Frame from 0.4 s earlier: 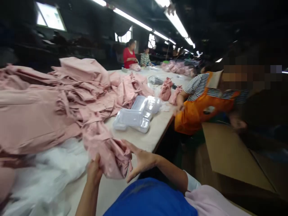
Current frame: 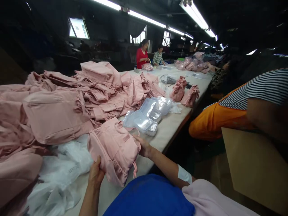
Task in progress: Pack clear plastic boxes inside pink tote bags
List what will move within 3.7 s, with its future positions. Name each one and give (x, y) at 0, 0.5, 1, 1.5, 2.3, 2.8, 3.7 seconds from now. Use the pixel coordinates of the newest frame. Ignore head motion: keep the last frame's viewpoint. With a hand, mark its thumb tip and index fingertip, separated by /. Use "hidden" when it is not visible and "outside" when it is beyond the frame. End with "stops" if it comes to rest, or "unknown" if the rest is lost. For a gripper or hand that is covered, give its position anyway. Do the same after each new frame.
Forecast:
pink tote bag: (113, 150) (117, 156) (115, 160) (106, 159) (111, 154) (115, 155) (115, 162)
left hand: (101, 156)/(102, 153) (104, 153)/(96, 150) (112, 150)/(103, 144) (99, 162)/(99, 160) (105, 161)/(103, 155) (106, 160)/(105, 158) (103, 160)/(100, 158)
right hand: (132, 135)/(124, 141) (111, 153)/(120, 153) (109, 163)/(115, 165) (116, 161)/(121, 165) (106, 163)/(106, 154) (106, 169)/(109, 165) (145, 121)/(145, 121)

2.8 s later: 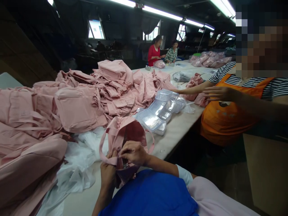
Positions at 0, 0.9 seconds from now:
pink tote bag: (126, 147) (126, 154)
right hand: (118, 158)/(121, 156) (155, 118)/(155, 118)

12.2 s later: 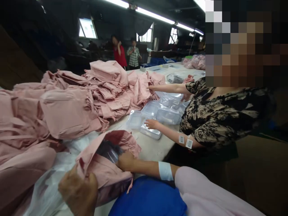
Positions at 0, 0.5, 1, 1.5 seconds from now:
pink tote bag: (107, 168) (105, 163) (101, 164) (113, 150)
clear plastic box: (109, 153) (111, 152) (115, 149) (119, 146)
left hand: (93, 167)/(84, 160) (115, 157)/(108, 152) unknown
right hand: (114, 161)/(119, 161) (124, 140)/(127, 141) (110, 148)/(116, 152) (127, 138)/(129, 135)

